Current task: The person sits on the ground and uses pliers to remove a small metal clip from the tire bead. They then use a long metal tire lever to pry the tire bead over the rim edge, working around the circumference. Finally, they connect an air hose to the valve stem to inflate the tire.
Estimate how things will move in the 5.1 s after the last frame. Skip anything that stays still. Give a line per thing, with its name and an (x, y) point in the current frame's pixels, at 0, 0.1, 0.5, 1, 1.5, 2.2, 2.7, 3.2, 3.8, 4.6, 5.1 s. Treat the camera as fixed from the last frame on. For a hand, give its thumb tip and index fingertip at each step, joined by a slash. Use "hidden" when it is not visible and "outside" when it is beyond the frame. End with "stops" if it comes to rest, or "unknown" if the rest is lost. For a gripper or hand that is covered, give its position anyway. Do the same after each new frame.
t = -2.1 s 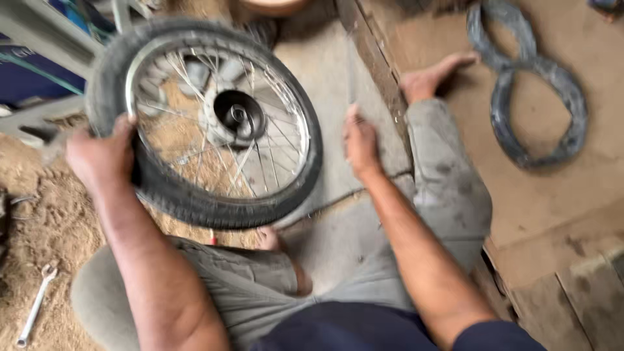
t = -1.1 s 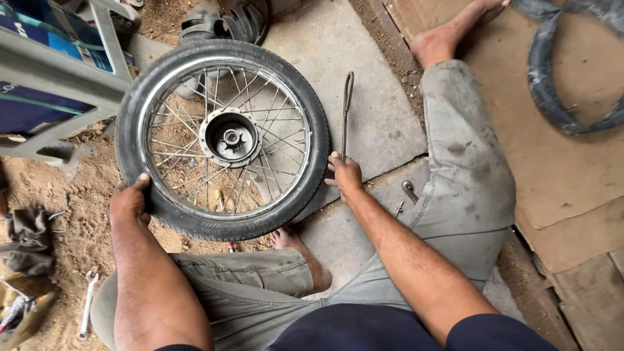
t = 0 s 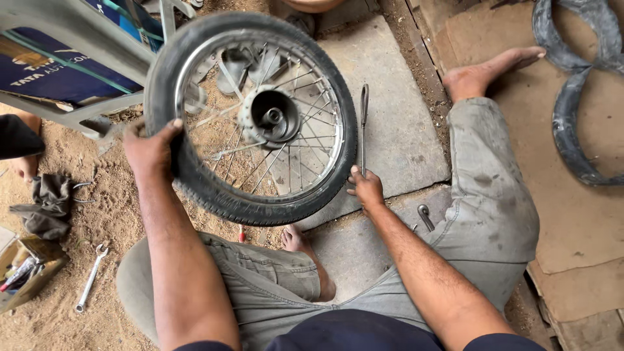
spoked motorcycle wheel with tire: (255, 118) (254, 110) (239, 114) (226, 118) (229, 121) (239, 125) (239, 118) stops
long metal tire lever with loop end: (364, 138) (364, 137) (365, 135) (543, 78) (500, 62) (350, 162) (346, 166) (351, 163) (356, 148) (363, 128) (361, 127)
left hand: (178, 123)/(149, 117) (179, 119)/(150, 102) (193, 130)/(156, 123) (162, 128)/(132, 119) (161, 124)/(134, 127) (164, 131)/(141, 131) (164, 134)/(134, 130) (163, 128)/(138, 126) (164, 132)/(136, 135) (161, 135)/(139, 132) (165, 133)/(132, 136)
right hand: (353, 168)/(352, 169) (354, 167)/(353, 168) (362, 161)/(365, 169) (464, 138)/(425, 138) (430, 121)/(415, 140) (356, 165)/(375, 156) (361, 163)/(372, 165) (366, 168)/(372, 159) (437, 94)/(421, 93) (360, 159)/(358, 181) (362, 161)/(362, 179)

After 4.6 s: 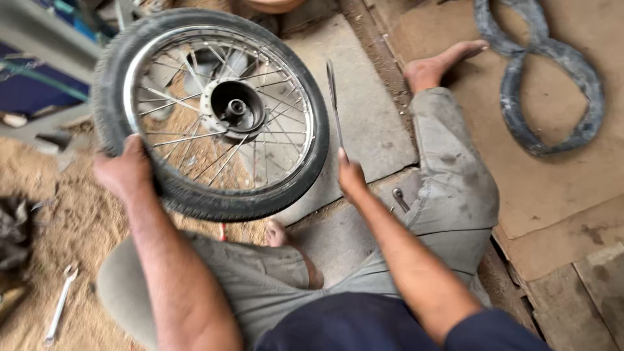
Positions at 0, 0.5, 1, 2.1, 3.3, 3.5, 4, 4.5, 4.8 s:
spoked motorcycle wheel with tire: (216, 113) (214, 112) (213, 107) (200, 124) (215, 105) (222, 115) (221, 110) (231, 84) (285, 70)
long metal tire lever with loop end: (336, 117) (335, 118) (328, 120) (318, 123) (449, 54) (353, 127) (368, 138) (368, 83) outside
left hand: (134, 137)/(111, 137) (138, 135)/(104, 141) (142, 131)/(113, 138) (128, 133)/(110, 149) (153, 101)/(120, 121) (152, 103)/(120, 121) (152, 107)/(114, 125) (186, 87)/(123, 79) (253, 104)/(193, 35)
right hand: (336, 148)/(337, 169) (340, 151)/(341, 168) (337, 143)/(341, 163) (331, 153)/(330, 167) (379, 120)/(362, 130) (357, 154)/(350, 177) (361, 146)/(361, 159) (366, 126)/(373, 148) (464, 3)/(466, 13)

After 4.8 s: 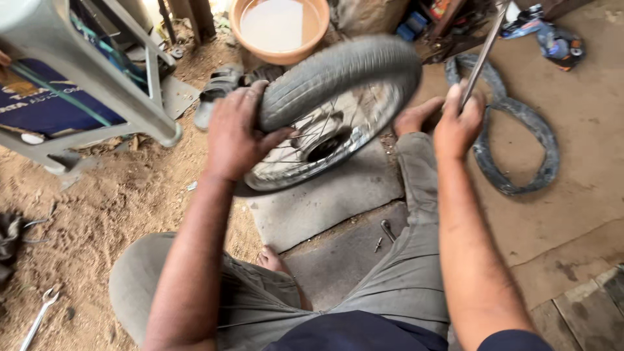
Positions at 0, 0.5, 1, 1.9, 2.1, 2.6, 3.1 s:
spoked motorcycle wheel with tire: (324, 115) (274, 147) (236, 171) (248, 177) (247, 177) (267, 155) (291, 157)
long metal tire lever with loop end: (483, 57) (375, 104) (373, 159) (360, 169) (361, 171) (403, 161) (418, 120)
left hand: (294, 137)/(260, 82) (251, 144)/(220, 140) (153, 154)/(132, 174) (144, 179)/(155, 189) (145, 175)/(156, 187) (213, 126)/(185, 126) (220, 172)/(206, 193)
right hand: (454, 88)/(454, 95) (375, 149)/(368, 156) (369, 177)/(366, 192) (364, 183)/(366, 198) (363, 187)/(364, 200) (367, 191)/(359, 200) (401, 110)/(373, 108)

